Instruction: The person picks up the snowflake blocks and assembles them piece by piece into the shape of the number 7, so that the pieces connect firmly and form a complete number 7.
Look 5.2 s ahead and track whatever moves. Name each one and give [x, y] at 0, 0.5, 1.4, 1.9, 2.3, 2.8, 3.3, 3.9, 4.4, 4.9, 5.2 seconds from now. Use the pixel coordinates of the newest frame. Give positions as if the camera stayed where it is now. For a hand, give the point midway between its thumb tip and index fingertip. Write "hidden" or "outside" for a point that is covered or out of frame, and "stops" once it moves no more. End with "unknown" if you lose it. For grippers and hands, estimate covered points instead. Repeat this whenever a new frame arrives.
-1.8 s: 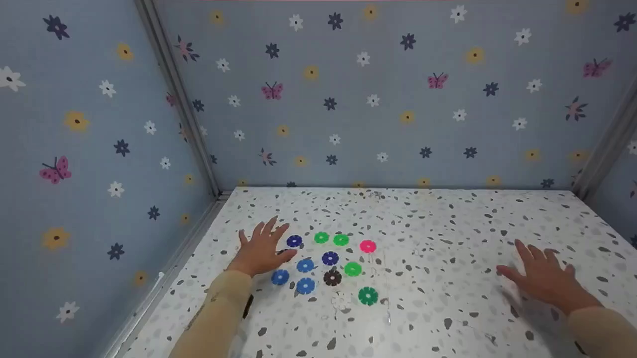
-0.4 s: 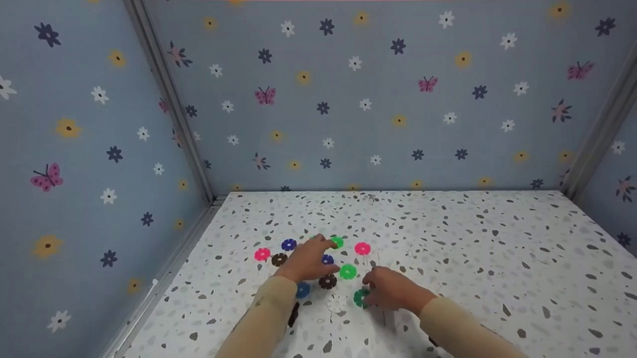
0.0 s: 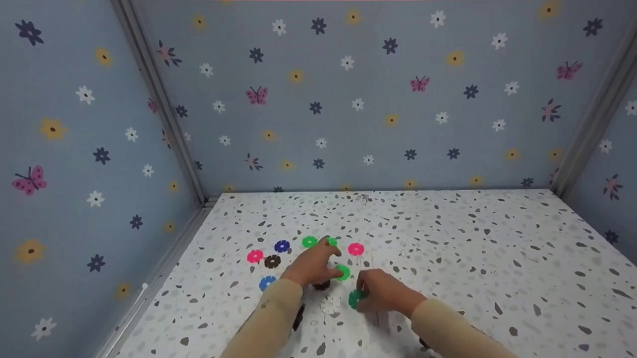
dark green snowflake block: [357, 299] [369, 282] [382, 273] [383, 274] [385, 275] stops
light green snowflake block: [342, 272] [343, 272] [354, 266] [371, 271] [376, 271] stops
brown snowflake block: [321, 284] [321, 284] hidden hidden hidden hidden [322, 282] [322, 280] [337, 271] [355, 271] [358, 271]
left hand: [335, 258] [338, 263] [346, 262] [360, 265] [364, 266] [349, 265] [320, 273] [316, 276] [330, 263] [346, 262] [348, 263]
right hand: [350, 294] [365, 275] [377, 265] [375, 266] [376, 267] [380, 266] stops

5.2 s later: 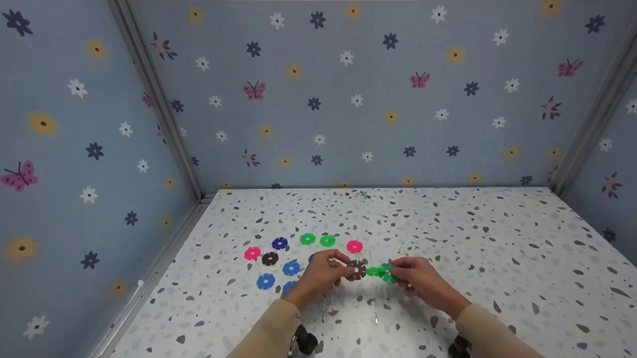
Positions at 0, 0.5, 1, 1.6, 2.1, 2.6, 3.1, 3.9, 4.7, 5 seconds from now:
dark green snowflake block: [388, 273] [389, 274] [395, 274] [403, 270] [401, 271] [399, 273] [398, 274] [398, 275] [399, 280] [401, 281]
light green snowflake block: [374, 271] [375, 271] [382, 273] [390, 267] [388, 268] [386, 270] [387, 271] [385, 273] [386, 278] [388, 280]
brown snowflake block: [356, 270] [360, 270] [369, 273] [376, 265] [374, 267] [373, 269] [374, 270] [373, 273] [373, 278] [375, 280]
navy snowflake block: [313, 259] [313, 259] [313, 259] [313, 259] [313, 259] [318, 260] [326, 261] [354, 271] [358, 276] [361, 279]
left hand: [346, 262] [348, 263] [356, 266] [327, 248] [310, 251] [311, 254] [320, 253] [344, 268] [349, 273] [351, 276]
right hand: [381, 263] [381, 264] [386, 266] [396, 261] [394, 263] [392, 265] [392, 265] [389, 266] [389, 270] [392, 271]

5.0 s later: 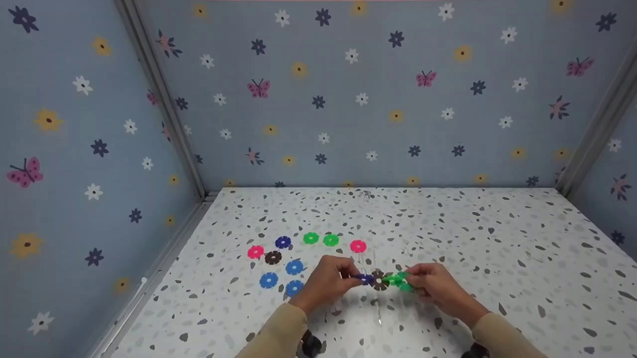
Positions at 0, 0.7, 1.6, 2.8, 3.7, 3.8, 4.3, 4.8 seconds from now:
dark green snowflake block: [405, 281] [403, 272] [406, 268] [414, 269] stops
light green snowflake block: [392, 280] [390, 269] [393, 264] [400, 265] stops
brown snowflake block: [379, 280] [378, 270] [379, 263] [387, 264] stops
navy snowflake block: [365, 279] [367, 267] [367, 261] [373, 262] stops
light blue snowflake block: [294, 267] [294, 267] [294, 267] hidden [326, 259] [335, 258] [354, 261] [355, 262]
left hand: [355, 276] [356, 267] [355, 256] [295, 254] [318, 250] [325, 250] [344, 252] [346, 252]
right hand: [396, 272] [396, 263] [397, 255] [405, 257] stops

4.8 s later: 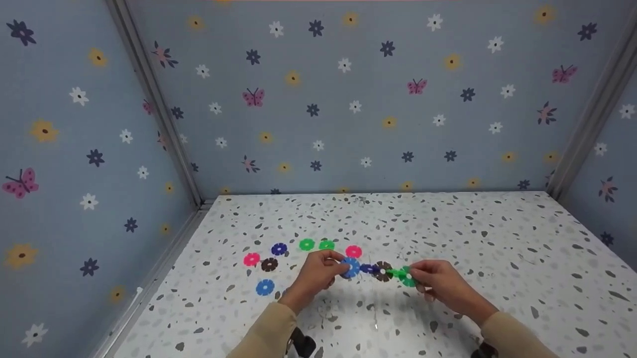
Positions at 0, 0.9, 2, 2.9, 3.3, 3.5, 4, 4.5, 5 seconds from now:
dark green snowflake block: [409, 276] [409, 282] [413, 290] [407, 285] [402, 282] [401, 284] [399, 283] [400, 283] [404, 284]
brown snowflake block: [383, 271] [383, 276] [393, 270] [398, 261] [394, 258] [391, 259] [389, 258] [389, 257] [397, 258]
navy snowflake block: [369, 268] [371, 273] [383, 259] [395, 248] [390, 245] [387, 247] [385, 246] [384, 244] [393, 245]
light blue snowflake block: [350, 267] [356, 270] [373, 251] [392, 239] [388, 235] [384, 236] [380, 235] [380, 234] [390, 235]
white snowflake block: hidden hidden hidden [362, 288] [381, 283] [384, 283] [389, 282] stops
left hand: [341, 257] [345, 260] [338, 271] [351, 286] [372, 280] [374, 279] [376, 281] [379, 281] [334, 286]
right hand: [400, 266] [399, 271] [404, 284] [400, 279] [398, 277] [396, 277] [395, 276] [395, 274] [400, 277]

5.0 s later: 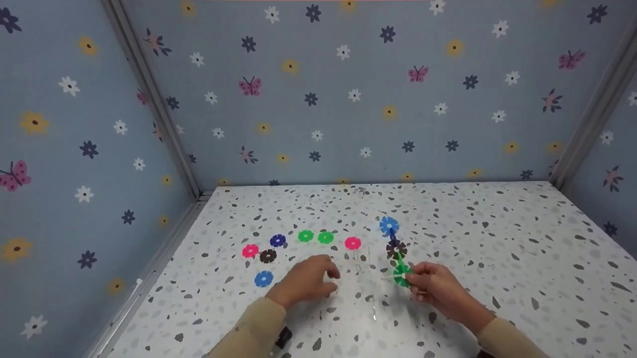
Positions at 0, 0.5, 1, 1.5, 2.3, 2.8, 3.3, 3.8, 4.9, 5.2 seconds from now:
light blue snowflake block: [290, 286] [290, 286] [313, 281] [358, 279] [377, 278] stops
light blue snowflake block: [264, 278] [264, 278] [264, 278] [264, 278] [264, 278] [264, 278] [264, 278] [266, 278] [319, 274] [342, 274]
left hand: [332, 277] [284, 280] [308, 270] [349, 270] [368, 270] [366, 268] [309, 259] [255, 274] [312, 266] [335, 267]

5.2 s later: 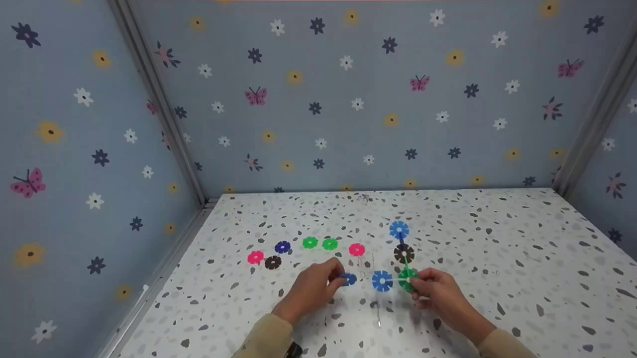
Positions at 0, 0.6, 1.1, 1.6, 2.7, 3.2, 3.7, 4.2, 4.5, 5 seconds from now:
dark green snowflake block: [408, 281] [406, 283] [406, 287] [410, 269] [427, 252] [432, 251] [441, 251] [436, 253] [437, 252] [441, 248]
light green snowflake block: [405, 267] [403, 269] [403, 272] [405, 257] [418, 241] [425, 238] [435, 238] [429, 240] [431, 240] [435, 236]
brown snowflake block: [402, 254] [400, 257] [400, 260] [398, 246] [410, 232] [416, 230] [427, 226] [420, 230] [423, 229] [427, 225]
navy snowflake block: [399, 240] [397, 243] [396, 246] [392, 235] [401, 221] [408, 218] [421, 213] [413, 218] [416, 217] [421, 213]
light blue snowflake block: [396, 230] [394, 233] [392, 236] [387, 226] [393, 213] [401, 210] [414, 205] [406, 208] [410, 207] [414, 205]
white snowflake block: [395, 282] [393, 283] [394, 288] [398, 274] [418, 259] [422, 258] [429, 256] [426, 259] [426, 258] [430, 253]
light blue snowflake block: [381, 282] [379, 284] [381, 289] [385, 279] [407, 266] [411, 263] [416, 260] [413, 265] [413, 264] [416, 258]
light blue snowflake block: [347, 279] [365, 284] [367, 290] [373, 284] [396, 275] [398, 269] [401, 265] [401, 270] [400, 268] [404, 262]
pink snowflake block: [356, 250] [356, 250] [356, 250] [356, 250] [359, 249] [370, 256] [384, 273] [390, 276] [390, 272] [392, 267]
left hand: [340, 273] [356, 280] [361, 285] [366, 279] [348, 244] [361, 248] [372, 263] [377, 268] [376, 264] [331, 236]

